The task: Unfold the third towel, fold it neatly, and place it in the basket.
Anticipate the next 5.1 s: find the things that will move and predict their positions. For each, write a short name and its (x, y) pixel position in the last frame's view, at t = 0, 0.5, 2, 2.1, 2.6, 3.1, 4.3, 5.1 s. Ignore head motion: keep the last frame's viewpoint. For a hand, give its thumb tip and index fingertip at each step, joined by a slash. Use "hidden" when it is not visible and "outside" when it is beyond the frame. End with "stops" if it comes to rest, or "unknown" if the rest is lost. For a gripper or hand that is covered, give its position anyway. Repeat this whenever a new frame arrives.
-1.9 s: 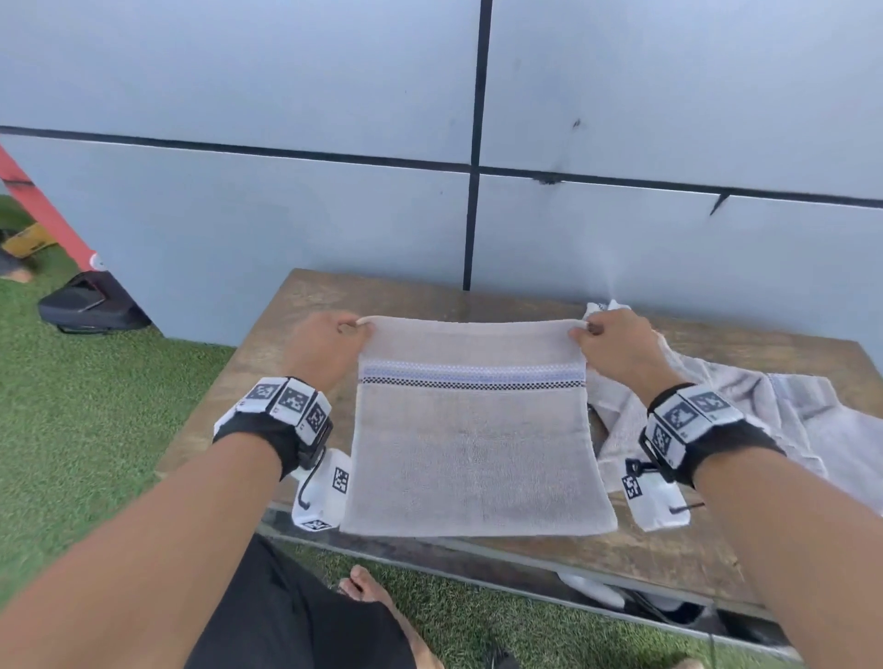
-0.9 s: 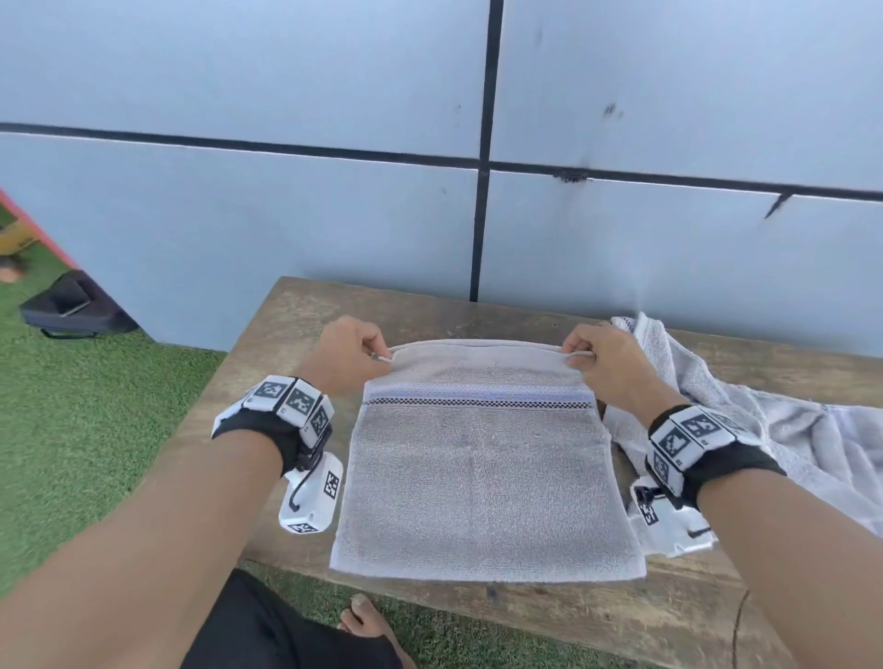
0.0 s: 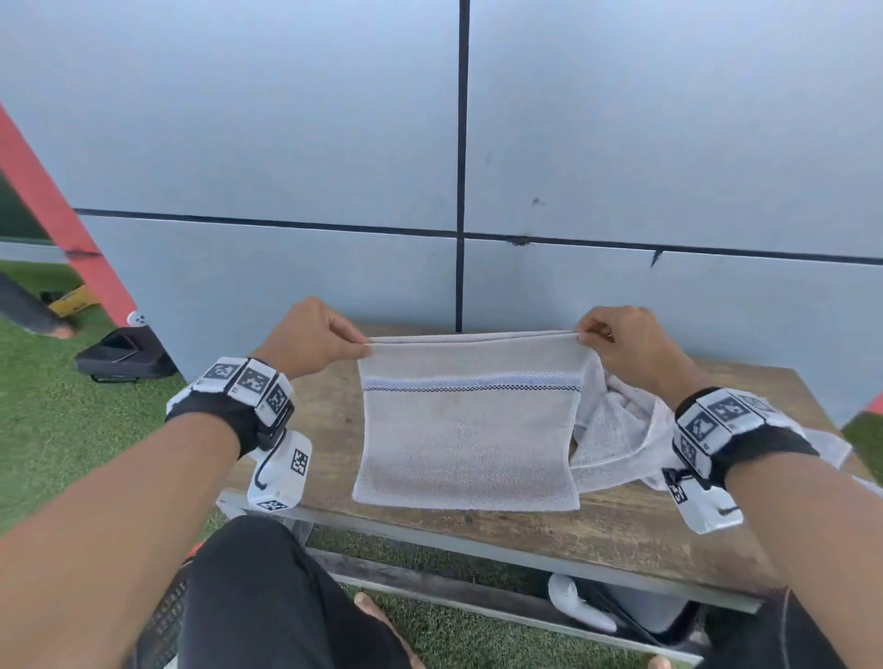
light grey towel with checkered stripe: (469, 422) (468, 413) (456, 451) (458, 445) (461, 429) (463, 432) (466, 433) (466, 490)
left hand: (369, 350)/(368, 347) (345, 334)/(344, 329) (353, 431)/(352, 433) (356, 418)/(358, 420) (374, 394)/(380, 395) (376, 395)/(383, 398) (369, 394)/(374, 392) (361, 444)/(368, 435)
right hand: (583, 337)/(582, 341) (591, 309)/(579, 307) (557, 426)/(553, 430) (559, 410)/(553, 416) (551, 391)/(538, 394) (550, 396)/(535, 393) (549, 391)/(539, 393) (558, 439)/(550, 443)

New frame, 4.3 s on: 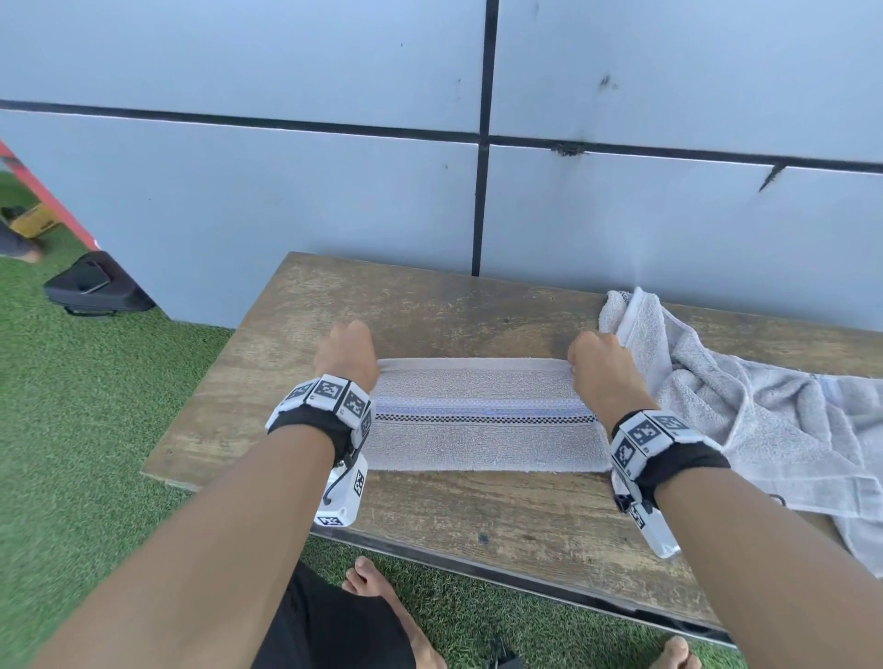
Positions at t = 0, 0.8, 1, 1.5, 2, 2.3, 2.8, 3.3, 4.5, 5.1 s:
light grey towel with checkered stripe: (483, 415) (481, 497) (485, 518) (484, 454) (472, 454) (470, 447) (475, 449) (477, 440) (478, 433) (474, 434)
left hand: (359, 361)/(366, 359) (348, 431)/(357, 420) (351, 450)/(352, 441) (343, 389)/(332, 383) (341, 498)/(336, 471) (361, 479)/(326, 509) (348, 476)/(312, 498) (456, 415)/(457, 387) (460, 418)/(440, 373) (432, 420)/(408, 375)
right hand: (594, 365)/(580, 367) (608, 441)/(595, 443) (610, 461)/(598, 462) (648, 410)/(649, 412) (624, 487)/(624, 486) (596, 467)/(624, 488) (615, 466)/(650, 486) (498, 421)/(493, 376) (501, 419)/(536, 371) (503, 415)/(559, 370)

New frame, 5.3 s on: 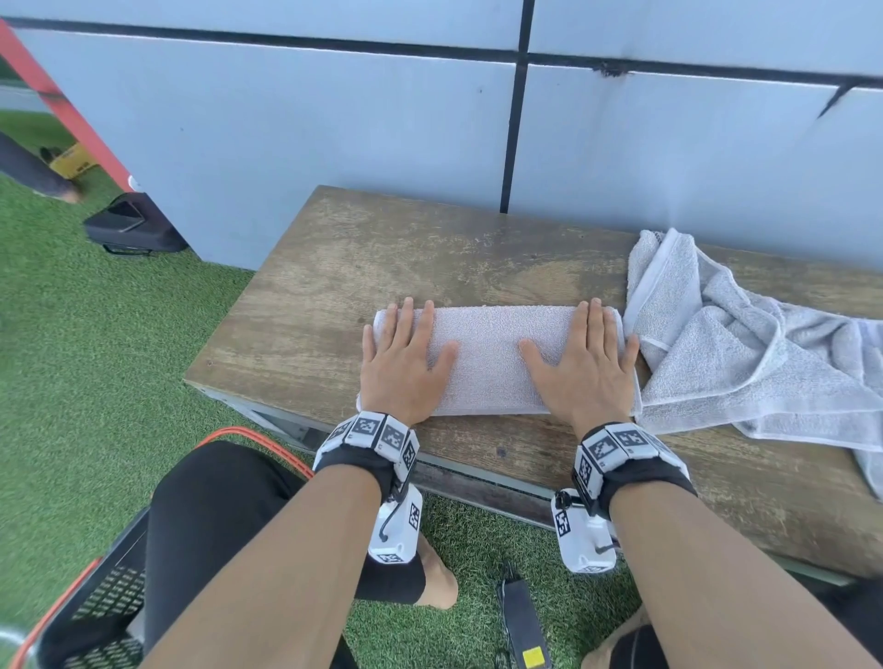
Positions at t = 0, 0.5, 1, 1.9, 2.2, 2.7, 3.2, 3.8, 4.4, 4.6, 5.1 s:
light grey towel with checkered stripe: (497, 360) (494, 360) (490, 361) (491, 384) (494, 393) (491, 395) (492, 423) (489, 413) stops
left hand: (451, 342)/(428, 302) (442, 343)/(415, 303) (431, 344)/(397, 307) (420, 415)/(413, 418) (406, 443)/(451, 441) (452, 435)/(450, 414) (421, 371)/(440, 392) (444, 357)/(433, 389) (454, 346)/(440, 382) (457, 347)/(441, 382) (448, 370)/(437, 372)
right hand: (528, 340)/(590, 304) (529, 342)/(588, 304) (534, 359)/(551, 334) (564, 431)/(540, 377) (576, 462)/(538, 392) (529, 536)/(525, 428) (549, 444)/(535, 436) (544, 393)/(550, 427) (549, 386)/(555, 422) stops

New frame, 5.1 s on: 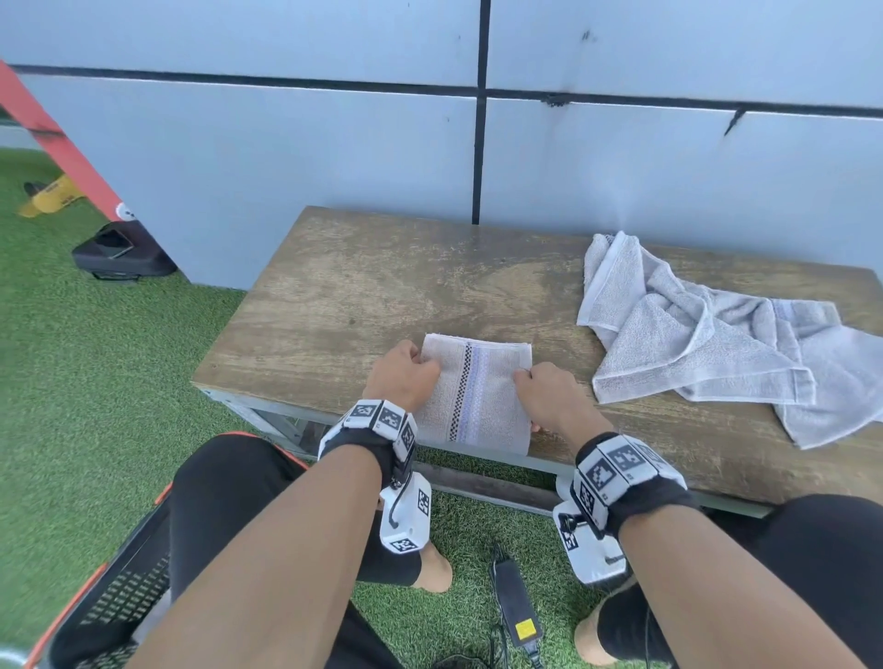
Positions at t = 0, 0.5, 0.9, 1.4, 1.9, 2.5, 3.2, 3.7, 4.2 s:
light grey towel with checkered stripe: (475, 393) (476, 392) (473, 392) (472, 383) (487, 369) (483, 371) (484, 380) (491, 395) (476, 387)
left hand: (432, 359)/(422, 362) (429, 347)/(415, 359) (425, 368)/(410, 343) (440, 380)/(435, 357) (465, 384)/(466, 348) (460, 387)/(460, 344) (461, 391)/(457, 347) (459, 373)/(449, 343) (476, 355)/(462, 305)
right hand: (520, 368)/(526, 398) (518, 370)/(523, 397) (519, 363)/(530, 396) (515, 383)/(516, 366) (475, 374)/(478, 339) (475, 380)/(489, 335) (505, 379)/(532, 340) (514, 396)/(541, 360) (527, 398)/(521, 380)

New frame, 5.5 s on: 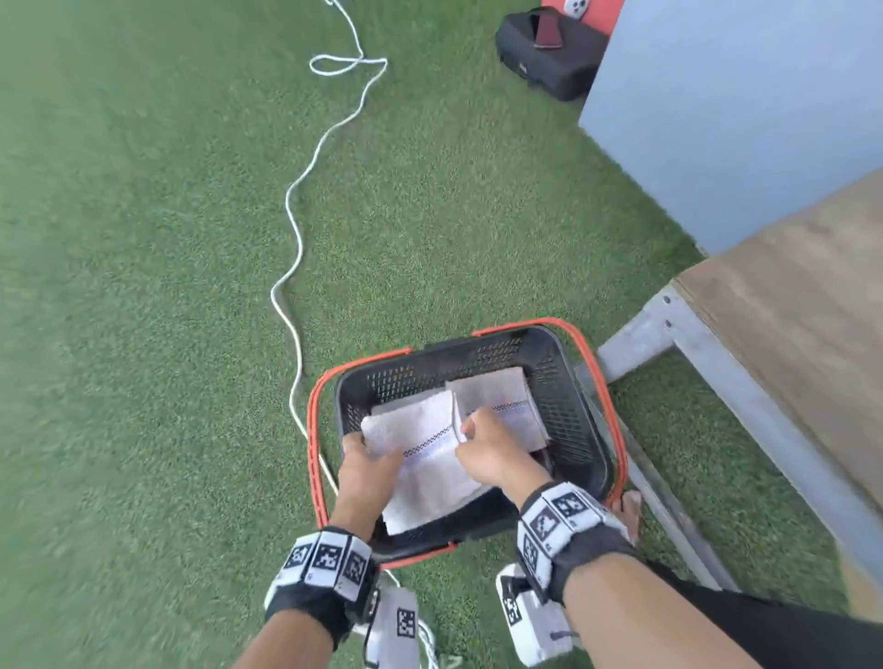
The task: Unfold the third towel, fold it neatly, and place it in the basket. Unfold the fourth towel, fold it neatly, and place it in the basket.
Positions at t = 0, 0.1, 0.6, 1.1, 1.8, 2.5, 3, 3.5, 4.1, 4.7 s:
light grey towel with checkered stripe: (425, 458) (421, 445) (421, 427) (416, 426) (435, 443) hidden hidden hidden hidden hidden
left hand: (398, 452)/(371, 438) (398, 437)/(366, 422) (414, 443)/(391, 419) (411, 441)/(392, 423) (441, 339)/(451, 333) outside outside outside unknown
right hand: (472, 452)/(466, 434) (463, 442)/(457, 426) (469, 441)/(460, 441) (449, 470)/(451, 444) (453, 287)/(473, 297) outside outside unknown

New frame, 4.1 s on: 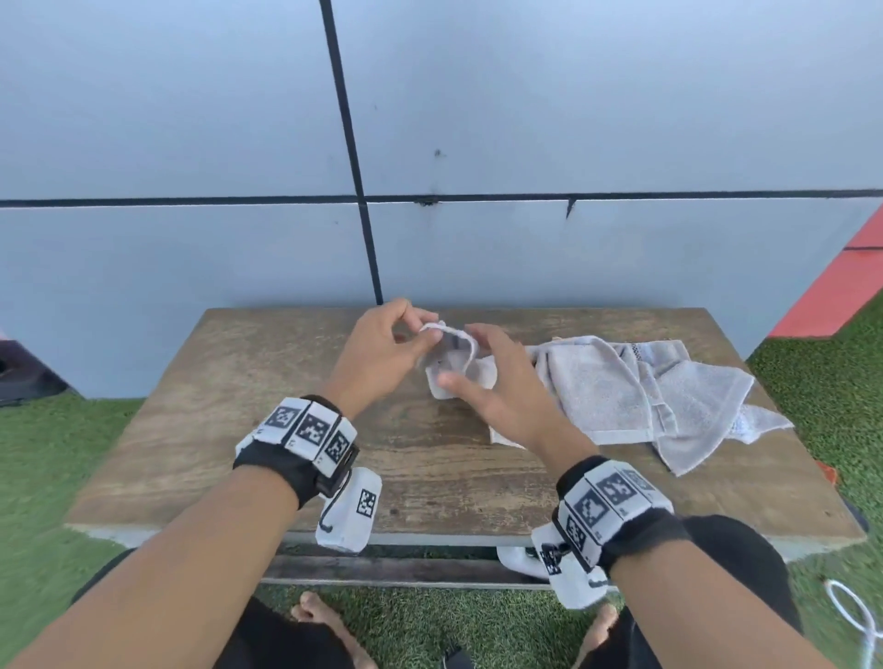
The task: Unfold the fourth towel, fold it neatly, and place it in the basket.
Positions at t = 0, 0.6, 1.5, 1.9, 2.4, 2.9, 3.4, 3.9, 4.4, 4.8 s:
light grey towel with checkered stripe: (469, 370) (443, 407) (467, 429) (463, 411) (404, 344) (421, 470) (426, 381) (405, 250) (405, 249) (403, 260)
left hand: (436, 330)/(416, 341) (444, 342)/(436, 373) (460, 395)/(437, 413) (356, 351)/(331, 376) (246, 213)/(205, 258) (365, 463)/(330, 471) (398, 362)/(385, 380) (322, 191)/(321, 194) (317, 191)/(323, 196) (305, 214)/(310, 219)
right hand: (438, 369)/(459, 335) (452, 359)/(455, 334) (499, 398)/(466, 380) (534, 370)/(532, 386) (517, 269)/(479, 235) (503, 441)/(520, 459) (484, 358)/(485, 367) (481, 204)/(476, 212) (490, 217)/(487, 230) (485, 216)/(492, 237)

